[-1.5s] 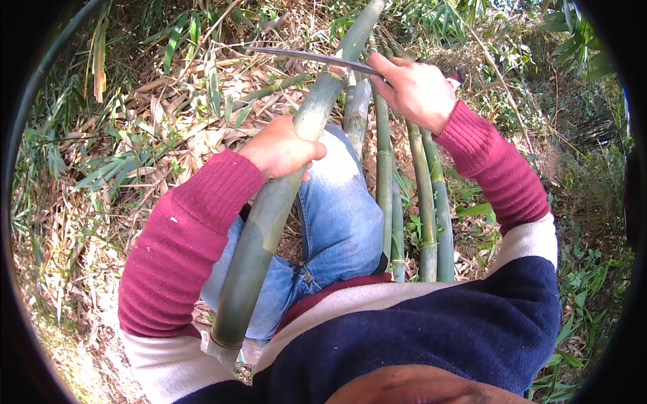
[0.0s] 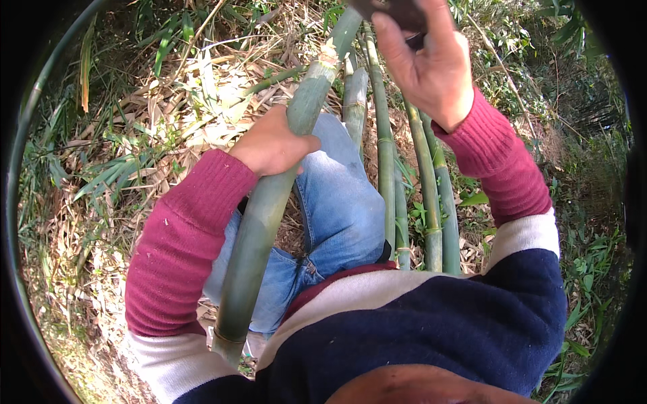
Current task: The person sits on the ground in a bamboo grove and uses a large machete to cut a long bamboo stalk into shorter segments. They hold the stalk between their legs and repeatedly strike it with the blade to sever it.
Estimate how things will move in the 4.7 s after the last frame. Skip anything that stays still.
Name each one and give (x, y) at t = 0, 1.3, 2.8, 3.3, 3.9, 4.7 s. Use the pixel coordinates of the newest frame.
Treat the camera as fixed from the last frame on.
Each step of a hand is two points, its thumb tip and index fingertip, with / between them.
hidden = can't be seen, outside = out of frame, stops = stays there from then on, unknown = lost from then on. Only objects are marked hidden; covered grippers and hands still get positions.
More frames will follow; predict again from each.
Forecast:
machete with wooden handle: (396, 14) (331, 20) (320, 48) (321, 44) (402, 123) (337, 164)
long thick green bamboo stalk: (275, 182) (274, 185) (261, 183) (263, 182) (270, 147) (265, 137)
left hand: (313, 146)/(299, 129) (315, 146)/(307, 136) (306, 136)/(290, 127) (304, 135)/(287, 122) (324, 83)/(298, 50) (308, 40)/(299, 49)
right hand: (368, 44)/(368, 20) (362, 46)/(363, 22) (365, 67)/(360, 54) (357, 66)/(361, 53) (400, 133)/(401, 131) (335, 182)/(336, 179)

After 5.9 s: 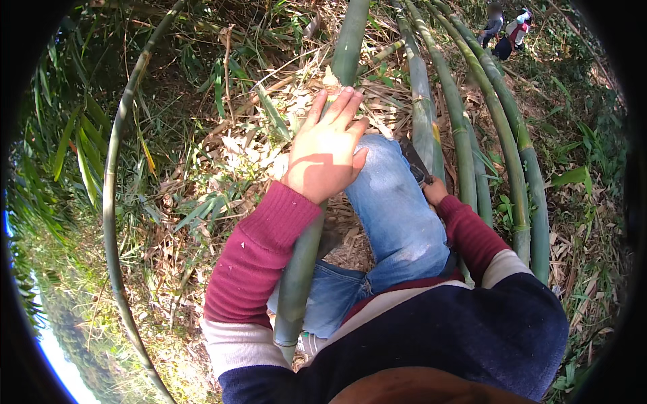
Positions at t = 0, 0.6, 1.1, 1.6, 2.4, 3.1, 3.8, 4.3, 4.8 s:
machete with wooden handle: (417, 164) (427, 106) (326, 74) (331, 71) (320, 67) (321, 82) (326, 79) (317, 31) (285, 55)
long thick green bamboo stalk: (311, 212) (306, 208) (301, 231) (298, 235) (302, 233) (306, 236) (314, 235) (312, 237) (308, 239)
left hand: (364, 150)/(371, 116) (342, 184)/(336, 166) (347, 177)/(341, 165) (344, 177)/(342, 172) (347, 178)/(342, 164) (347, 175)/(341, 169) (352, 176)/(339, 168) (351, 179)/(338, 169) (348, 182)/(325, 165)
right hand: (420, 182)/(422, 179) (428, 135)/(431, 131) (367, 99)/(357, 83) (368, 95)/(370, 87) (368, 87)/(355, 68) (378, 85)/(368, 73) (377, 88)/(371, 74) (324, 90)/(313, 75) (269, 85)/(247, 62)

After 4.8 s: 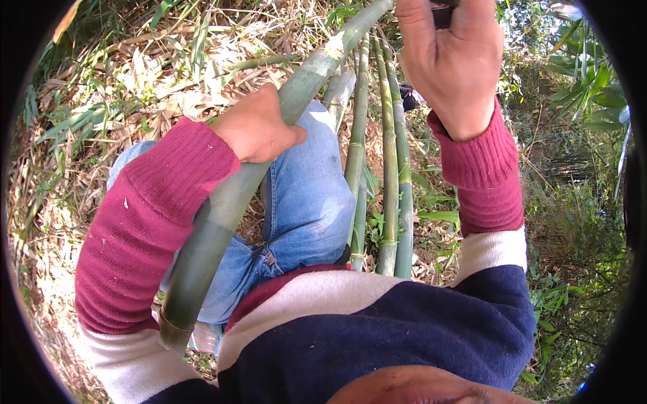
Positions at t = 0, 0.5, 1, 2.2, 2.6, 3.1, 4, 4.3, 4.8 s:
machete with wooden handle: (443, 12) (363, 4) (350, 32) (386, 65) (377, 38) (358, 45) (357, 61) (392, 33) (343, 60)
long thick green bamboo stalk: (246, 174) (249, 179) (251, 177) (290, 132) stops
left hand: (300, 133)/(269, 109) (300, 137)/(266, 104) (300, 138)/(270, 99) (256, 6)/outside (167, 93)/(163, 91) (158, 103)/(161, 110) (162, 110)/(163, 113) (166, 108)/(168, 110) (151, 114)/(151, 127)
right hand: (393, 4)/outside (371, 19)/outside (376, 57)/(382, 45) (393, 74)/(382, 75) (372, 42)/(375, 48) (369, 43)/(375, 50) (374, 98)/(376, 67) (399, 66)/(409, 52) (378, 93)/(383, 67)

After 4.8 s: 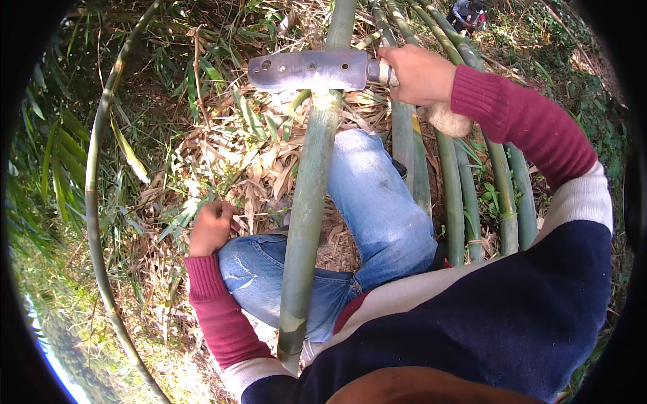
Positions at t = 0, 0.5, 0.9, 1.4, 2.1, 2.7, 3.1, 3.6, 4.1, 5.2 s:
machete with wooden handle: (344, 71) (370, 20) (345, 74) (359, 55) (440, 67) (415, 164) (418, 167) (417, 165) (424, 166) (422, 155)
long thick green bamboo stalk: (310, 192) (310, 192) (310, 192) (310, 192) (310, 192) (310, 192) (324, 199) (338, 198) (289, 299) (289, 299)
left hand: (228, 208)/(235, 214) (205, 196)/(209, 196) (190, 199)/(194, 195) (176, 195)/(181, 190) (216, 164)/(202, 144) (353, 138)/(342, 134) (337, 124)/(313, 93) (339, 114)/(323, 92) (290, 176)/(274, 156) (394, 263)/(390, 249)
right hand: (399, 78)/(387, 45) (409, 54)/(400, 41) (401, 73)/(377, 45) (403, 74)/(395, 55) (426, 88)/(428, 88) (407, 195)/(407, 196) (406, 192)/(407, 196) (406, 194)/(408, 197) (413, 191)/(417, 190) (415, 178)/(418, 180)

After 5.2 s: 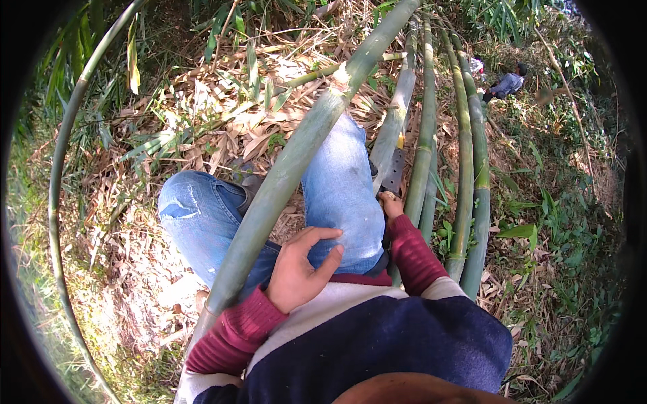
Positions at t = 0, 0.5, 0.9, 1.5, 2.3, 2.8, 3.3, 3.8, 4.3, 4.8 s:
machete with wooden handle: (393, 174) (400, 164) hidden hidden hidden (403, 183) (398, 185) (400, 179) (399, 188) (401, 179)
long thick green bamboo stalk: (281, 184) (281, 184) (281, 184) (281, 184) (277, 200) (279, 160) (285, 159) (280, 161) (287, 164) (287, 165)
left hand: (338, 250)/(338, 236) (317, 278)/(320, 262) (320, 290)/(326, 273) (317, 283)/(320, 264) (256, 245)/(267, 201) (232, 244)/(264, 211) (239, 259)/(264, 220) (243, 251)/(266, 213) (246, 251)/(272, 213) (245, 250)/(274, 215)
right hand: (378, 191)/(380, 195) (393, 176)/(404, 169) (393, 248)/(360, 196) (378, 384)/(323, 379) (494, 126)/(461, 103) (387, 202)/(393, 207) (389, 201)/(382, 211) (389, 200)/(391, 208) (390, 203)/(401, 209) (393, 186)/(403, 187)

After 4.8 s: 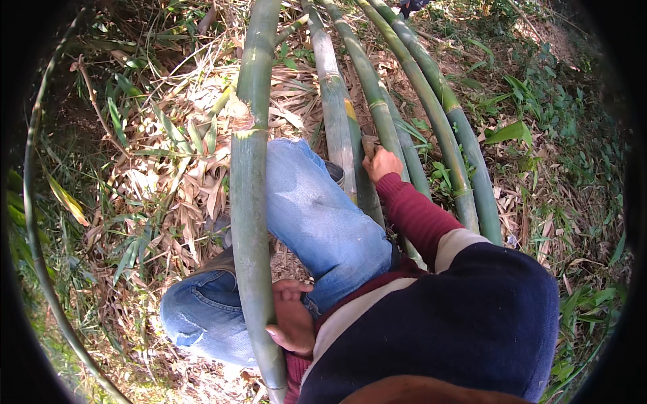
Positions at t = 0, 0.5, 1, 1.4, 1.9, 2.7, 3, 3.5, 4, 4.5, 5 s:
machete with wooden handle: (370, 146) (377, 172) (383, 158) (408, 30) (248, 215) (251, 179) (251, 116) (223, 110) (223, 118) (184, 91) (199, 94)
long thick green bamboo stalk: (250, 227) (247, 242) (242, 256) (243, 278) (242, 298) (236, 275) (236, 273) (236, 294) (237, 316) stops
left hand: (265, 333)/(269, 275) (267, 333)/(263, 277) (260, 334)/(261, 278) (257, 331)/(261, 275) (260, 322)/(272, 272) (258, 326)/(267, 274) (261, 325)/(271, 274) (266, 316)/(281, 273) (267, 305)/(289, 280) (266, 311)/(289, 282) (269, 304)/(295, 283)
right hand: (366, 159)/(376, 154) (370, 178)/(376, 183) (390, 171)/(396, 169) (408, 87)/(397, 74) (317, 185)/(280, 176) (330, 151)/(307, 134) (327, 102)/(313, 83) (285, 116)/(279, 88) (289, 104)/(290, 89) (255, 160)/(225, 144) (252, 116)/(236, 93)

